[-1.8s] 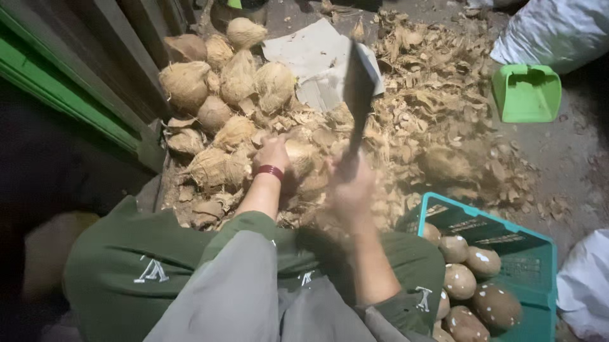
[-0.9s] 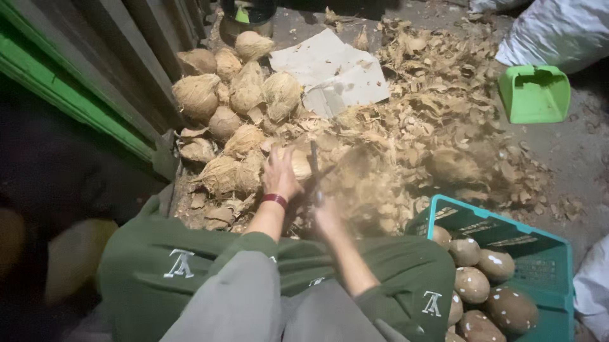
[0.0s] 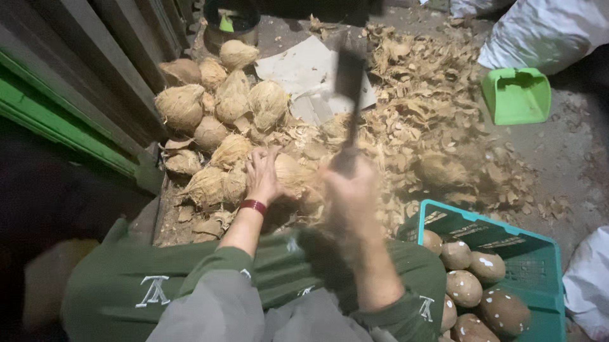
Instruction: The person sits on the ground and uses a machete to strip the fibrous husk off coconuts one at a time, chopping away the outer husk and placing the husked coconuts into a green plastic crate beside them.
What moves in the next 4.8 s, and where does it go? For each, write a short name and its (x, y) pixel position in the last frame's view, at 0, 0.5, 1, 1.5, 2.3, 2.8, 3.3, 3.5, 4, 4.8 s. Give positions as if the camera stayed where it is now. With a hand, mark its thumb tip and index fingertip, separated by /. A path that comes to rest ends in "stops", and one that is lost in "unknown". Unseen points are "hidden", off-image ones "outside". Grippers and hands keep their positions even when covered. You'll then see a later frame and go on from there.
machete with a broad steel blade: (350, 100) (286, 176) outside (275, 186) (299, 165) (309, 146) (309, 146) (309, 146) (309, 146) (324, 150)
brown coconut: (284, 177) (252, 167) (258, 154) (248, 182) (245, 163) (258, 156) (244, 147) (236, 141) (244, 142) (253, 152)
left hand: (289, 189)/(276, 141) (261, 174)/(233, 134) (243, 164)/(254, 117) (262, 177)/(230, 142) (265, 194)/(240, 142) (278, 157)/(261, 126) (268, 160)/(243, 123) (259, 140)/(224, 116) (270, 152)/(236, 117) (277, 170)/(243, 122)
right hand: (330, 156)/(337, 166) (290, 218)/(289, 213) (300, 156)/(304, 149) (283, 223)/(280, 201) (303, 214)/(299, 207) (294, 192)/(291, 141) (274, 187)/(280, 188) (278, 230)/(280, 223) (342, 146)/(351, 119) (314, 192)/(330, 169)

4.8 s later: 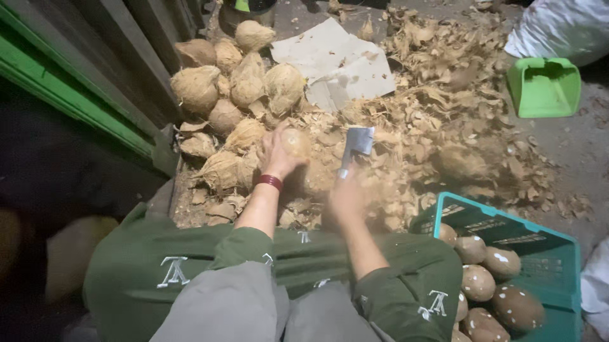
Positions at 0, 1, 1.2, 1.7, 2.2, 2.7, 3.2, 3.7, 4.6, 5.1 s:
machete with a broad steel blade: (353, 154) (320, 143) (366, 98) (314, 140) (339, 139) (333, 149) (356, 148) (380, 152) (337, 168) (335, 155)
brown coconut: (290, 147) (286, 152) (287, 152) (291, 156) (290, 157) (305, 159) (313, 153) (323, 149) (300, 151) (302, 150)
left hand: (308, 162)/(283, 123) (302, 176)/(281, 129) (302, 170)/(284, 128) (301, 177)/(285, 134) (306, 179)/(288, 133) (313, 180)/(299, 133) (318, 171)/(311, 126) (335, 165)/(324, 121) (316, 174)/(298, 128) (317, 166)/(299, 122)
right hand: (337, 182)/(351, 163) (317, 185)/(320, 169) (342, 166)/(355, 156) (323, 197)/(321, 189) (337, 196)/(338, 189) (338, 208)/(336, 196) (347, 205)/(342, 193) (355, 207)/(350, 195) (333, 205)/(328, 195) (331, 201)/(327, 192)

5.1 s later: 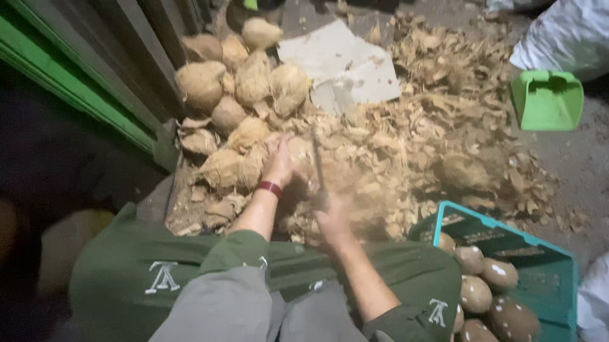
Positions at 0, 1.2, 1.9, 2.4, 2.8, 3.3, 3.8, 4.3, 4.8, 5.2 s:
machete with a broad steel blade: (318, 169) (305, 172) (333, 177) (312, 169) (320, 171) (332, 171) (326, 157) (315, 185) (320, 166) (315, 145)
brown coconut: (293, 159) (286, 158) (293, 160) (291, 160) (295, 163) (297, 163) (295, 162) (280, 160) (284, 162) (285, 162)
left hand: (307, 175)/(291, 133) (297, 168)/(292, 135) (307, 174)/(292, 140) (299, 171)/(295, 139) (310, 175)/(298, 139) (303, 174)/(298, 138) (299, 170)/(293, 140) (297, 178)/(275, 135) (298, 181)/(289, 140) (296, 176)/(287, 139)
right hand: (317, 208)/(315, 200) (302, 211)/(305, 201) (317, 201)/(312, 196) (308, 213)/(306, 198) (314, 214)/(311, 204) (319, 210)/(319, 196) (313, 210)/(315, 202) (311, 216)/(303, 204) (317, 202)/(314, 190) (309, 205)/(312, 196)

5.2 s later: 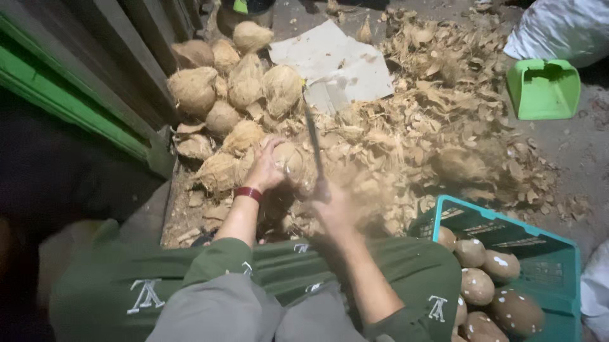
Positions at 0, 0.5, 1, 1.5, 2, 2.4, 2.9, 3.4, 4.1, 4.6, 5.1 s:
machete with a broad steel blade: (314, 143) (323, 154) (319, 174) (332, 146) (334, 139) (326, 148) (328, 146) (311, 167) (320, 147) (310, 177) (325, 164)
left hand: (296, 176)/(285, 138) (290, 187)/(281, 140) (288, 179)/(274, 137) (301, 178)/(288, 141) (299, 181)/(286, 142) (292, 182)/(286, 140) (289, 183)/(287, 140) (297, 150)/(287, 134) (297, 169)/(287, 137) (286, 185)/(274, 143) (296, 184)/(287, 145)
right hand: (310, 205)/(313, 195) (313, 199)/(318, 194) (312, 208)/(307, 204) (322, 194)/(322, 191) (318, 200)/(320, 194) (315, 199)/(319, 198) (314, 202)/(320, 198) (307, 205)/(307, 194) (315, 204)/(316, 191) (310, 211)/(309, 207) (315, 200)/(318, 197)

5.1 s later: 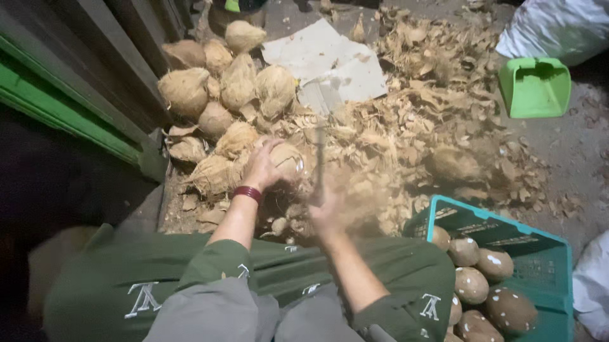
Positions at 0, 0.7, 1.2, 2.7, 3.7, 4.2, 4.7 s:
machete with a broad steel blade: (320, 161) (308, 172) (306, 171) (324, 159) (301, 165) (306, 177) (303, 170)
left hand: (291, 182)/(281, 143) (286, 181)/(273, 141) (285, 181)/(274, 138) (293, 173)/(280, 136) (290, 172)/(282, 136) (284, 177)/(274, 138) (287, 175)/(268, 139)
right hand: (310, 198)/(312, 195) (302, 208)/(299, 203) (300, 206)/(299, 203) (313, 200)/(316, 196) (297, 206)/(292, 194) (299, 206)/(300, 207) (303, 192)/(307, 191)

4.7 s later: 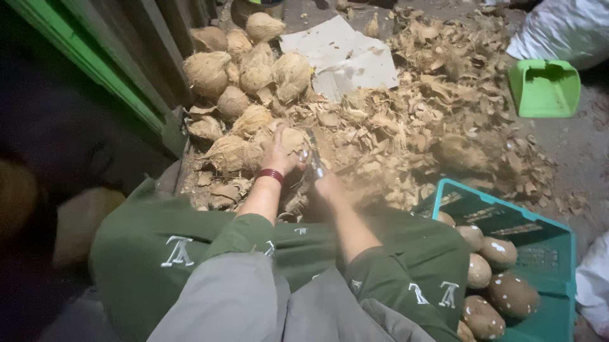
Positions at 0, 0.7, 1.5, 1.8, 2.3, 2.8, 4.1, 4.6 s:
machete with a broad steel blade: (314, 155) (315, 152) (319, 152) (315, 155) (329, 128) (329, 133) (323, 140) (333, 127)
left hand: (299, 159)/(282, 123) (296, 157)/(289, 126) (297, 168)/(288, 127) (303, 168)/(295, 128) (309, 157)/(293, 132) (312, 164)/(293, 128) (300, 166)/(287, 131) (306, 166)/(288, 131)
right hand: (313, 176)/(317, 177) (311, 188)/(311, 184) (313, 188)/(310, 177) (316, 188)/(314, 176) (320, 182)/(322, 170) (321, 187)/(324, 184) (324, 181)/(321, 174) (324, 181)/(325, 179)

